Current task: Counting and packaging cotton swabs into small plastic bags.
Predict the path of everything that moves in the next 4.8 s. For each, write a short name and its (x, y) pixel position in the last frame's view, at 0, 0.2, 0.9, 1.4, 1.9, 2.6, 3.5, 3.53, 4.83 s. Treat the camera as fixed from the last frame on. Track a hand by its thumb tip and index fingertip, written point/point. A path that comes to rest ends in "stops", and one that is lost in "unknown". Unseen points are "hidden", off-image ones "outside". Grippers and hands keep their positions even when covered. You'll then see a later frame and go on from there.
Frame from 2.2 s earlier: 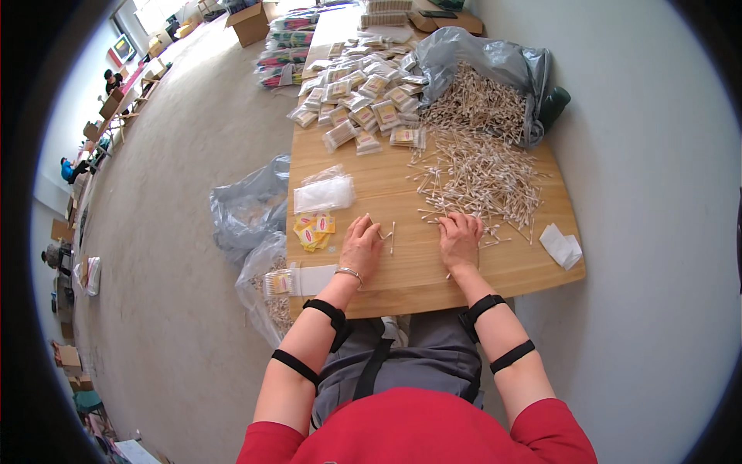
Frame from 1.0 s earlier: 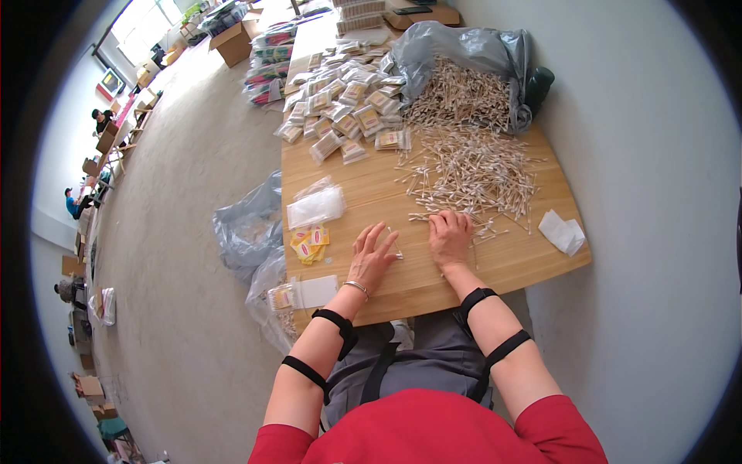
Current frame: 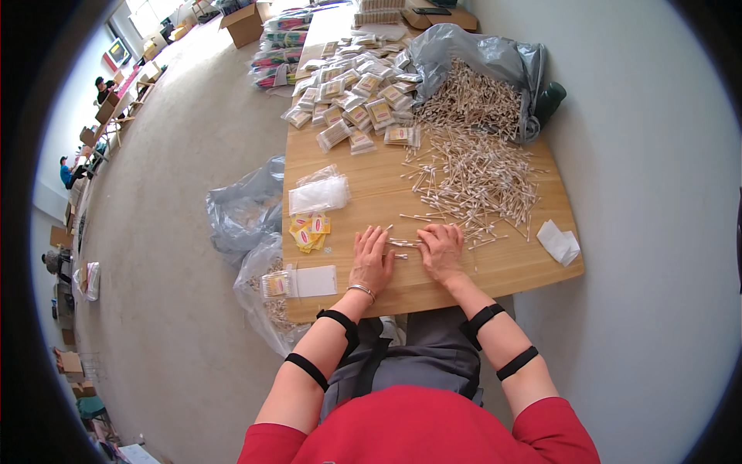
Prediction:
left hand: (391, 252)/(385, 231) (394, 253)/(393, 239) (392, 251)/(391, 249) (395, 252)/(389, 236) (397, 253)/(387, 231) (404, 263)/(395, 241) (400, 262)/(390, 234) (400, 262)/(390, 234) (413, 280)/(394, 235)
right hand: (420, 244)/(419, 231) (422, 242)/(423, 231) (436, 236)/(434, 235) (402, 241)/(396, 238) (400, 236)/(397, 236) (425, 232)/(419, 225) (400, 239)/(398, 222) (403, 238)/(402, 220) (416, 235)/(415, 220)

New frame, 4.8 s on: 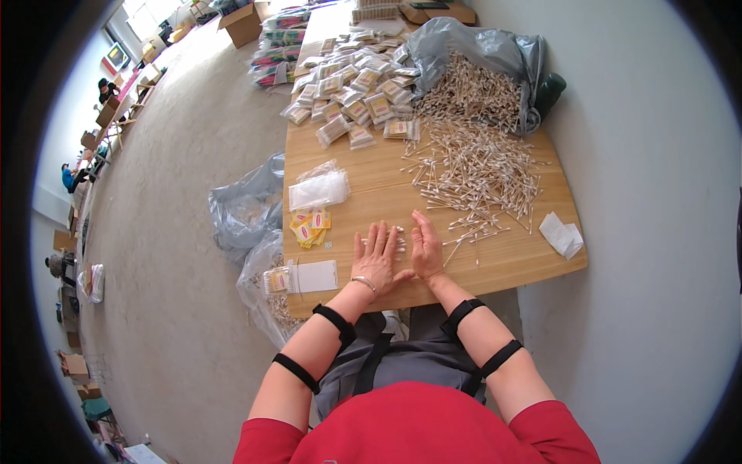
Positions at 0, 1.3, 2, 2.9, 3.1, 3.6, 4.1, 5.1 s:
single cotton swab: hidden hidden hidden hidden hidden (382, 204) (365, 159) (365, 159)
left hand: (414, 275)/(394, 229) (379, 239)/(360, 216) (350, 231)/(356, 217) (350, 232)/(357, 217) (357, 232)/(364, 217) (351, 232)/(358, 217) (351, 231)/(361, 217) (388, 289)/(379, 261)
right hand: (416, 229)/(415, 214) (418, 226)/(416, 213) (376, 267)/(387, 227) (405, 231)/(407, 210) (398, 229)/(397, 210) (402, 226)/(397, 220) (395, 233)/(392, 217) (381, 275)/(390, 231)

